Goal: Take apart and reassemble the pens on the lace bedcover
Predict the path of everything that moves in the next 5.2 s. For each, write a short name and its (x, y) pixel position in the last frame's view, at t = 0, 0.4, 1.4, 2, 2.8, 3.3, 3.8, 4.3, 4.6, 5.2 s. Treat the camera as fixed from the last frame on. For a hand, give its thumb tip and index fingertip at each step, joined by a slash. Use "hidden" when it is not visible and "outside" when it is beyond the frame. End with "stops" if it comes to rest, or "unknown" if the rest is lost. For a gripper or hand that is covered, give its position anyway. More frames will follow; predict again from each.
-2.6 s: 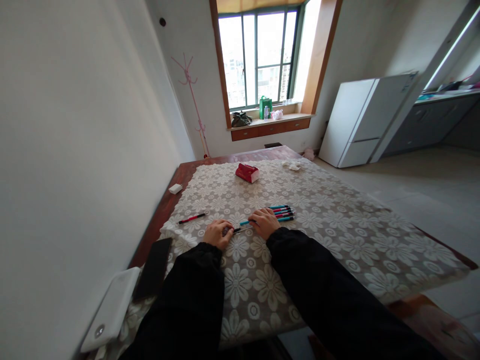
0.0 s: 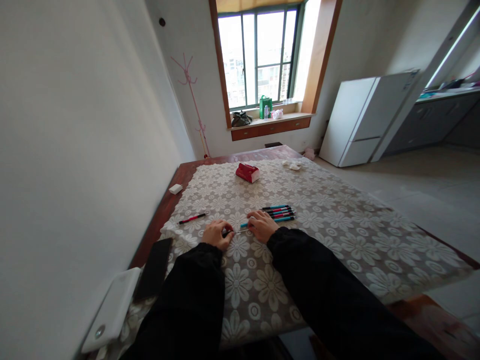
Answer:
black pen grip section: (227, 231) (223, 223) (226, 225) (230, 227) (234, 231) (235, 229) (236, 228) (230, 224) stops
left hand: (232, 234)/(232, 231) (226, 224)/(227, 222) (230, 226)/(231, 223) (234, 229)/(235, 227) (239, 234)/(236, 225) (172, 248)/(170, 240) (171, 249)/(168, 240) (243, 227)/(246, 221) (231, 222)/(233, 220) (230, 224)/(233, 221)
right hand: (250, 228)/(249, 228) (252, 222)/(250, 223) (251, 221)/(249, 222) (247, 225)/(247, 226) (242, 232)/(239, 231) (244, 230)/(242, 228) (244, 228)/(242, 228) (245, 225)/(243, 224) (246, 221)/(247, 215) (242, 235)/(241, 235)

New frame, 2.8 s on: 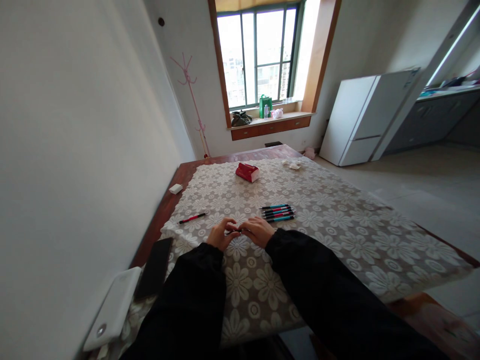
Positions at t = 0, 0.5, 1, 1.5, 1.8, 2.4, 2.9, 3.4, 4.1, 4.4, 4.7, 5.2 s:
black pen grip section: (234, 230) (235, 228) (235, 228) (230, 223) (227, 220) (228, 222) (230, 225) (231, 226) hidden hidden hidden hidden
left hand: (239, 233)/(235, 224) (172, 248)/(170, 240) (171, 249)/(168, 240) (242, 226)/(246, 220) (230, 221)/(233, 219) (230, 223)/(233, 220) (229, 227)/(234, 221) (231, 228)/(236, 224) (238, 230)/(241, 226) (241, 229)/(241, 226) (241, 230)/(241, 226) (238, 227)/(237, 227)
right hand: (242, 232)/(239, 230) (244, 229)/(242, 228) (244, 228)/(241, 227) (245, 224)/(243, 224) (246, 221)/(246, 214) (242, 234)/(241, 234) (249, 220)/(247, 221) (248, 221)/(246, 221) (245, 226)/(243, 227) (245, 226)/(243, 227) (243, 227)/(243, 227) (248, 222)/(244, 219)

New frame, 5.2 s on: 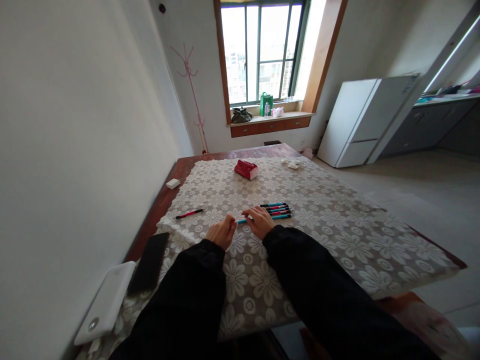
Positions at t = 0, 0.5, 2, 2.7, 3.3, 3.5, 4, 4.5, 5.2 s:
left hand: (235, 223)/(235, 224) (234, 224)/(234, 227) (228, 232)/(237, 216) (232, 224)/(237, 221) (232, 219)/(233, 225) (234, 223)/(235, 221) (232, 221)/(231, 218) (231, 219)/(230, 218) (230, 218)/(230, 215)

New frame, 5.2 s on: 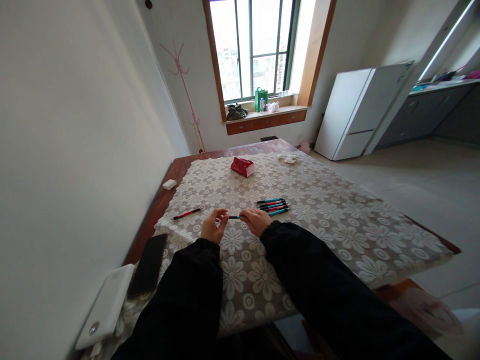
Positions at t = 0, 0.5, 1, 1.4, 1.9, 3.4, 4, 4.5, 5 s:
blue pen barrel: (236, 217) (237, 220) (232, 215) (232, 217) (232, 216) (232, 218) (232, 217) (235, 218) (275, 218)
black pen grip section: (231, 217) (228, 222) (217, 217) (218, 218) (217, 218) (218, 219) (218, 219) (224, 220) (264, 222)
left hand: (226, 216)/(227, 213) (224, 214)/(220, 229) (211, 210)/(210, 225) (210, 209)/(210, 226) (210, 210)/(210, 226) (211, 211)/(208, 227) (211, 211)/(208, 227) (217, 211)/(215, 227) (205, 212)/(205, 214)
right hand: (241, 218)/(240, 218) (238, 223)/(238, 220) (242, 215)/(242, 214) (242, 216)/(244, 219) (241, 216)/(243, 218) (242, 215)/(248, 224) (241, 215)/(242, 219) (243, 217)/(239, 217) (287, 214)/(284, 216)

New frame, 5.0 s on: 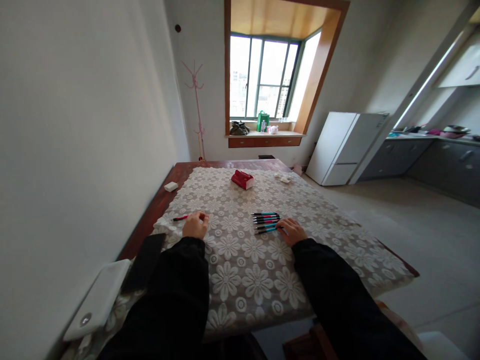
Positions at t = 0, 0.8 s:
left hand: (206, 217)/(205, 218) (190, 221)/(189, 212)

